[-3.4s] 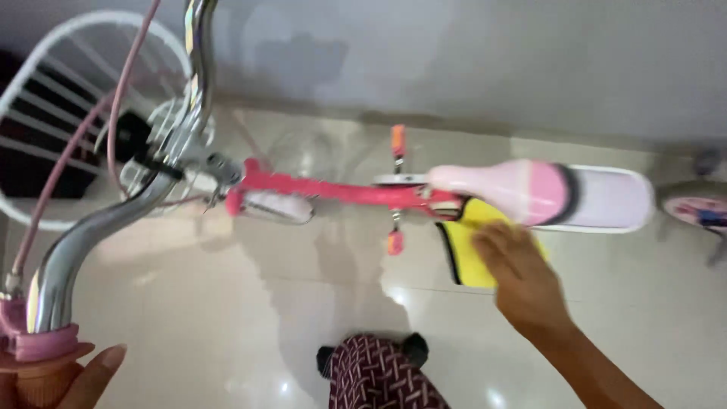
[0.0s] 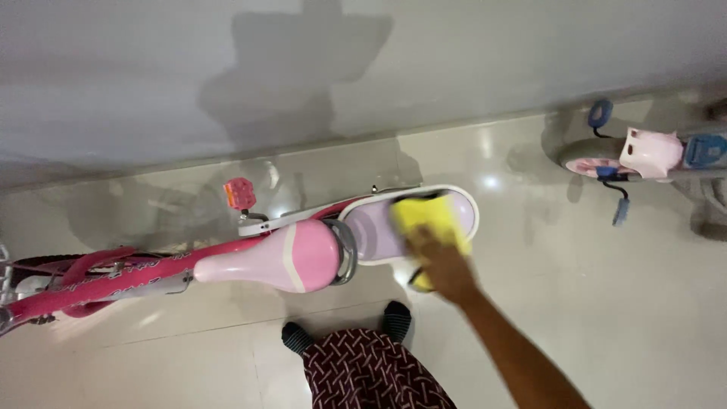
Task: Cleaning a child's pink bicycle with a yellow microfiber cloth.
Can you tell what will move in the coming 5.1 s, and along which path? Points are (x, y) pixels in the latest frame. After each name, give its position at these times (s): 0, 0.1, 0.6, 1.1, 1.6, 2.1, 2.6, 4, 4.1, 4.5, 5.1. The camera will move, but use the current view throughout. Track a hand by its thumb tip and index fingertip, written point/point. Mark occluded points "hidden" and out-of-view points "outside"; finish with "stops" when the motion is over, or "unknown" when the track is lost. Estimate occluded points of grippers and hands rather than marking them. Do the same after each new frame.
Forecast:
yellow microfiber cloth: (429, 229) (464, 204) (424, 265) (285, 261) (253, 279) outside outside outside outside outside outside
child's pink bicycle: hidden hidden hidden (128, 265) outside outside outside outside outside outside outside
right hand: (418, 265)/(407, 243) (443, 223)/(443, 194) (435, 243)/(436, 255) (206, 292)/(223, 257) (214, 292)/(206, 274) outside outside outside outside outside outside

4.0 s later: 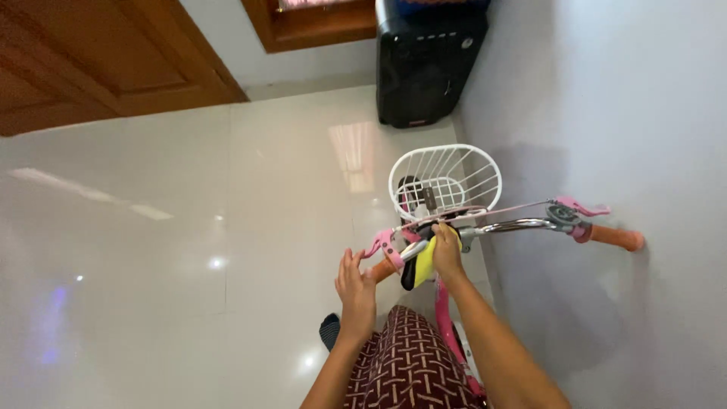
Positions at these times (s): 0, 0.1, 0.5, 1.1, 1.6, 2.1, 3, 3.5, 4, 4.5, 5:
yellow microfiber cloth: (423, 261) (415, 262) (426, 260) (417, 259) (439, 254) (400, 259) (430, 252) (435, 256) (495, 225) (501, 221) (511, 221)
child's pink bicycle: (442, 298) (444, 309) (440, 299) (437, 303) (432, 295) (430, 267) (448, 266) (459, 262) (468, 262) (470, 256) (473, 262)
left hand: (368, 268)/(362, 251) (364, 266)/(361, 249) (358, 266)/(362, 246) (376, 274)/(371, 253) (357, 268)/(360, 245) (349, 264)/(339, 245) (385, 278)/(395, 238) (384, 278)/(396, 240) (382, 288)/(400, 249) (384, 279)/(402, 247) (381, 283)/(401, 256)
right hand: (436, 224)/(429, 227) (413, 241)/(417, 238) (438, 224)/(431, 229) (429, 228)/(422, 231) (437, 213)/(437, 223) (356, 260)/(363, 255) (439, 235)/(431, 230) (457, 250)/(450, 247) (504, 213)/(505, 217) (517, 208)/(513, 213) (531, 210)/(528, 213)

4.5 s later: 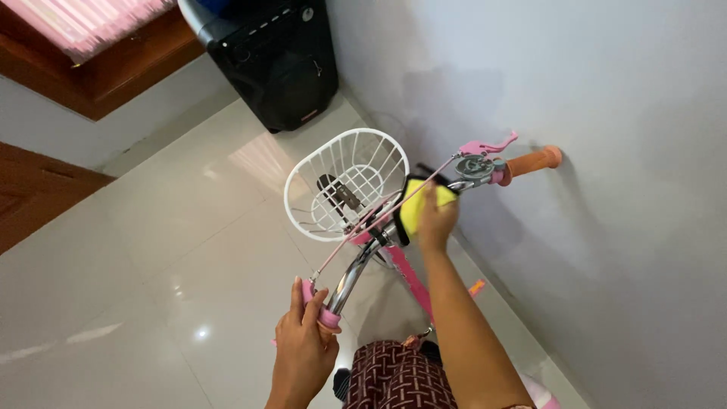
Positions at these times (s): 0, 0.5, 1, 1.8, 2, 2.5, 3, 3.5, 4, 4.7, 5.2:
yellow microfiber cloth: (423, 204) (431, 201) (407, 254) (362, 267) (357, 269) (351, 277) (347, 282) (341, 282) (437, 253) (441, 200) (434, 201)
child's pink bicycle: (402, 266) (409, 270) (401, 276) (381, 292) (378, 292) (372, 309) (372, 319) (373, 319) (391, 297) (398, 286) (397, 284)
left hand: (324, 338)/(327, 295) (323, 342)/(330, 304) (321, 337)/(325, 303) (322, 334)/(313, 287) (322, 339)/(306, 285) (322, 341)/(297, 292) stops
right hand: (431, 185)/(431, 190) (444, 183)/(444, 185) (404, 252)/(422, 219) (351, 270)/(362, 256) (344, 280)/(354, 262) (337, 304)/(341, 284) (337, 306)/(341, 286) (324, 307)/(330, 286) (465, 251)/(456, 243) (453, 189)/(442, 196) (445, 191)/(443, 188)

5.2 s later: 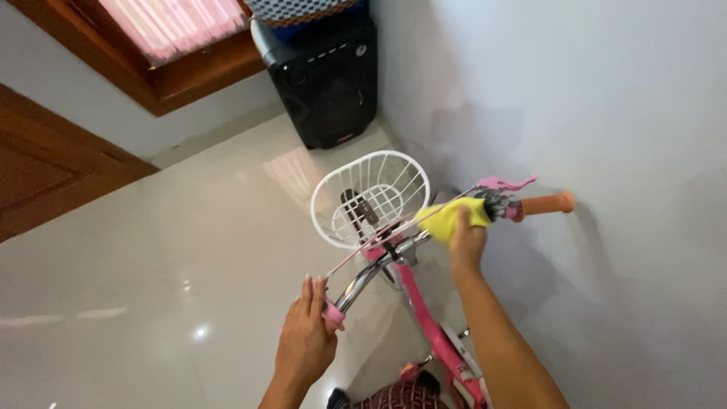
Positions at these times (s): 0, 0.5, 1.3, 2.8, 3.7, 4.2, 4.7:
yellow microfiber cloth: (452, 217) (413, 266) (365, 268) (320, 303) (321, 317) (307, 333) (312, 300)
child's pink bicycle: (410, 286) (408, 311) (399, 300) (374, 341) (367, 371) (376, 346) (383, 320)
left hand: (325, 325)/(320, 282) (328, 314)/(322, 276) (333, 320)/(319, 279) (243, 380)/(291, 337) (238, 391)/(294, 353) (264, 377)/(308, 346) (251, 388)/(306, 349)
right hand: (464, 208)/(462, 206) (428, 269)/(428, 249) (369, 258)/(371, 267) (305, 341)/(313, 313) (314, 365)/(307, 343) (307, 342)/(312, 320) (307, 299)/(312, 300)

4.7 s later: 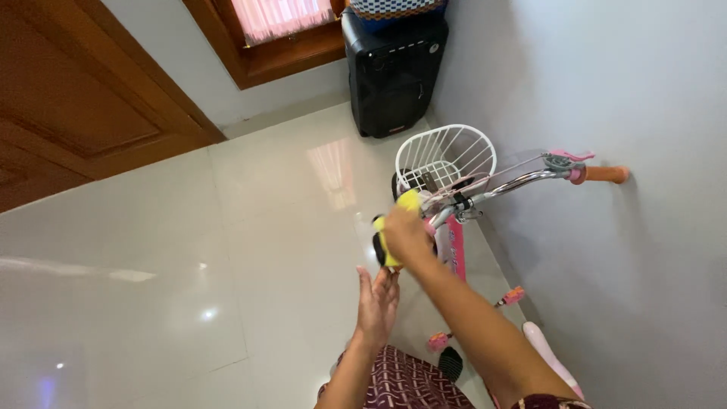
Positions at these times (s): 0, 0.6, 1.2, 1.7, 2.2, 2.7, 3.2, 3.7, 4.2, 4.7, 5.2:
yellow microfiber cloth: (396, 227) (431, 215) (453, 215) (448, 201) (450, 219) (501, 182) (501, 192) (560, 173) (548, 157) (589, 155) (579, 195)
child's pink bicycle: (458, 250) (478, 242) (470, 248) (472, 229) (483, 247) (482, 231) (490, 234) stops
left hand: (358, 271)/(394, 259) (440, 339)/(427, 302) outside/(653, 113) (552, 300)/(532, 250) (401, 257)/(401, 216) (399, 246)/(400, 211) (417, 247)/(390, 213) (406, 243)/(380, 217) (395, 243)/(378, 221) (397, 240)/(379, 219) (394, 247)/(377, 220)
right hand: (392, 225)/(395, 228) (439, 206)/(443, 210) (448, 220)/(449, 210) (446, 197)/(441, 200) (465, 222)/(457, 200) (491, 199)/(485, 180) (491, 205)/(483, 186) (555, 187)/(565, 168) (555, 169)/(555, 181) (590, 157)/(589, 151) (585, 198)/(577, 187)

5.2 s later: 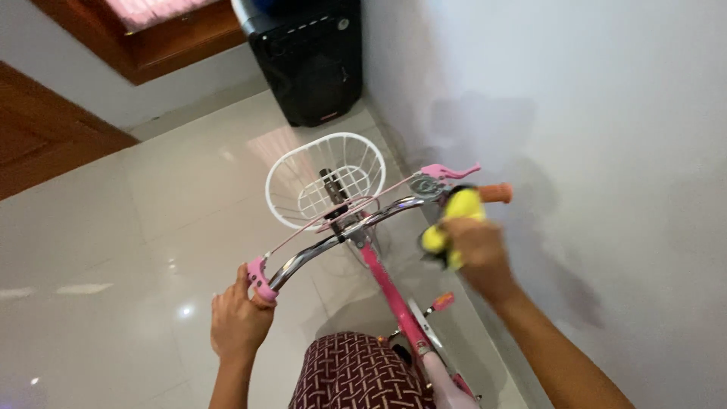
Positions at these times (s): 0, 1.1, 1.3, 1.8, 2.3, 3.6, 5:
yellow microfiber cloth: (453, 226) (301, 245) (279, 257) (296, 266) (280, 271) (279, 251) (383, 221)
child's pink bicycle: (377, 268) (337, 273) (335, 270) (329, 278) (321, 286) (327, 283) (350, 273)
right hand: (459, 229)/(450, 216) (290, 245)/(290, 239) (277, 262)/(273, 254) (295, 271)/(306, 253) (272, 273)/(277, 261) (254, 274)/(270, 256) (371, 207)/(370, 206)

